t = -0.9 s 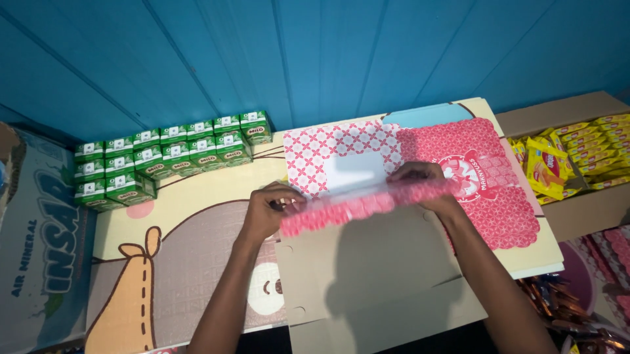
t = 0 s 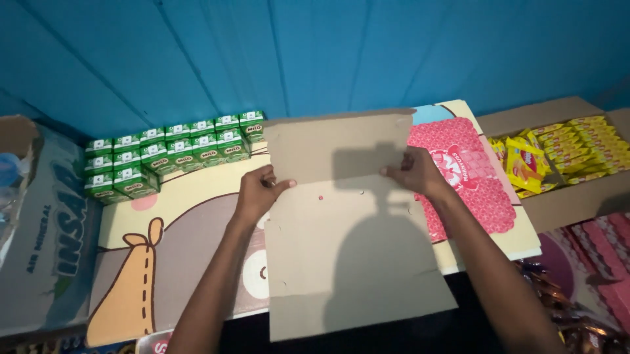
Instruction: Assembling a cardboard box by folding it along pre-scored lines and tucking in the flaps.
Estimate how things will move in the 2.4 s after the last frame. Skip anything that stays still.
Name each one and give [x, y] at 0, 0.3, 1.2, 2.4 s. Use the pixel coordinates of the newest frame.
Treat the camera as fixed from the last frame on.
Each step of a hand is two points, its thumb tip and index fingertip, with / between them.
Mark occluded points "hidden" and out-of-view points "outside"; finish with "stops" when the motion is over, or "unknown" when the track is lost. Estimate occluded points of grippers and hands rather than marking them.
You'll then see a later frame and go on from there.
flat cardboard box blank with pink print: [352, 224] [358, 225] [385, 224] [384, 230]
left hand: [293, 185]/[277, 183] [329, 213]/[319, 186] [364, 232]/[366, 194] [362, 218]/[354, 192]
right hand: [383, 175]/[390, 166] [398, 193]/[412, 191] [418, 251]/[424, 244] [401, 262]/[411, 253]

